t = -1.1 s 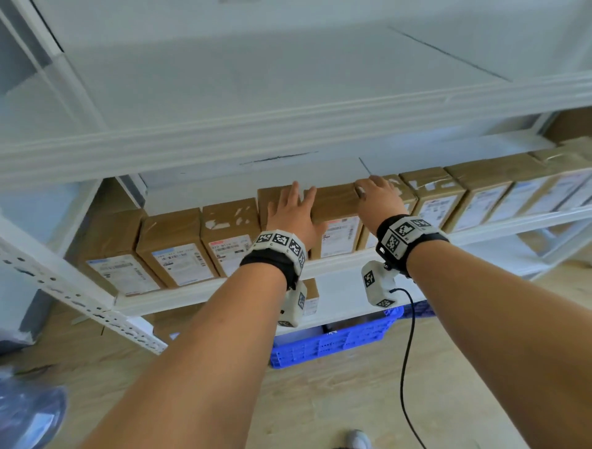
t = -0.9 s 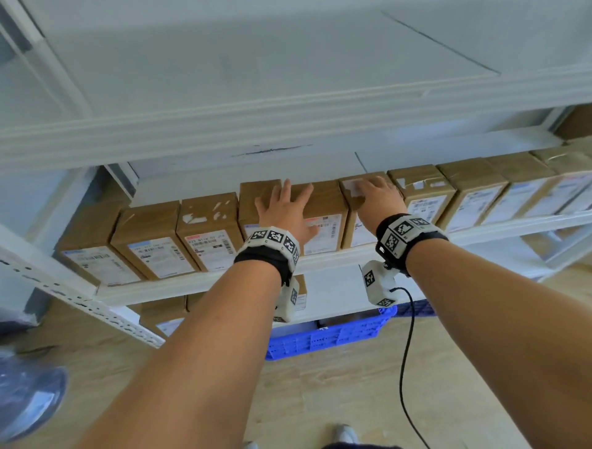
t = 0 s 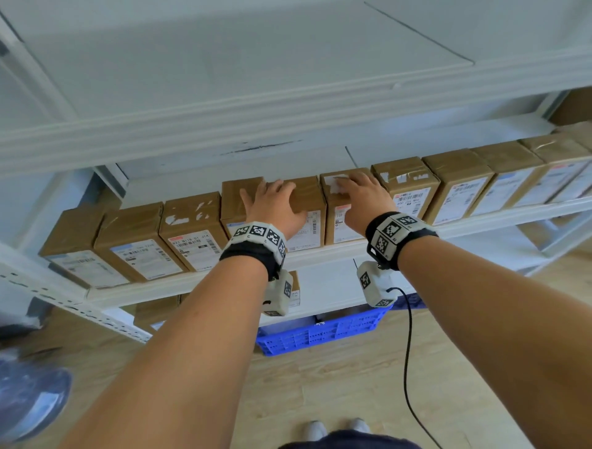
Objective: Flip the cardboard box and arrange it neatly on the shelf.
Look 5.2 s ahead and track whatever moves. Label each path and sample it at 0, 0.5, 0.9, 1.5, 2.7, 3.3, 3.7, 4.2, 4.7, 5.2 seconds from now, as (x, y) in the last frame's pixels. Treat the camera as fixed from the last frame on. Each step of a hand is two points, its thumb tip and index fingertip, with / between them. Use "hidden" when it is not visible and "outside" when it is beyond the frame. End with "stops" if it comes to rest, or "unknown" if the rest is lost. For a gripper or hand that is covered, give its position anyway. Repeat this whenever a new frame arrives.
left hand: (306, 210)/(295, 183) (386, 190)/(367, 157) (426, 192)/(417, 165) (414, 194)/(410, 168) (515, 182)/(496, 148) (485, 182)/(492, 152) (516, 173)/(504, 137) outside/(591, 120) (588, 169)/outside (591, 170)/outside
right hand: (354, 212)/(339, 180) (414, 193)/(404, 153) (451, 192)/(445, 149) (444, 187)/(441, 150) (543, 180)/(540, 135) (536, 170)/(535, 135) (563, 171)/(553, 125) outside outside outside

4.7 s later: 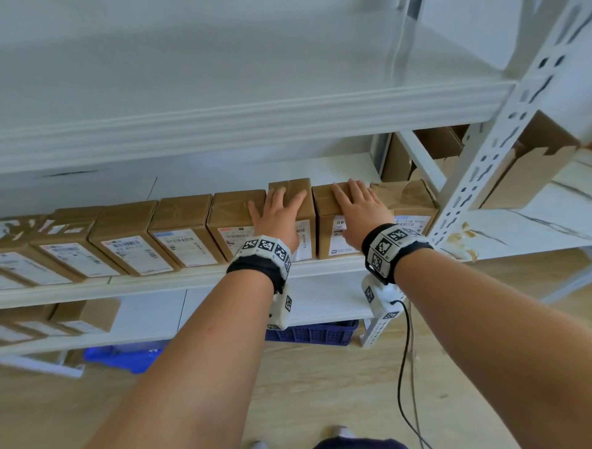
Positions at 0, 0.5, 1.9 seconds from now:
left hand: (291, 233)/(303, 188) (292, 234)/(300, 190) (337, 236)/(345, 189)
right hand: (349, 227)/(336, 180) (345, 226)/(332, 179) (387, 218)/(384, 180)

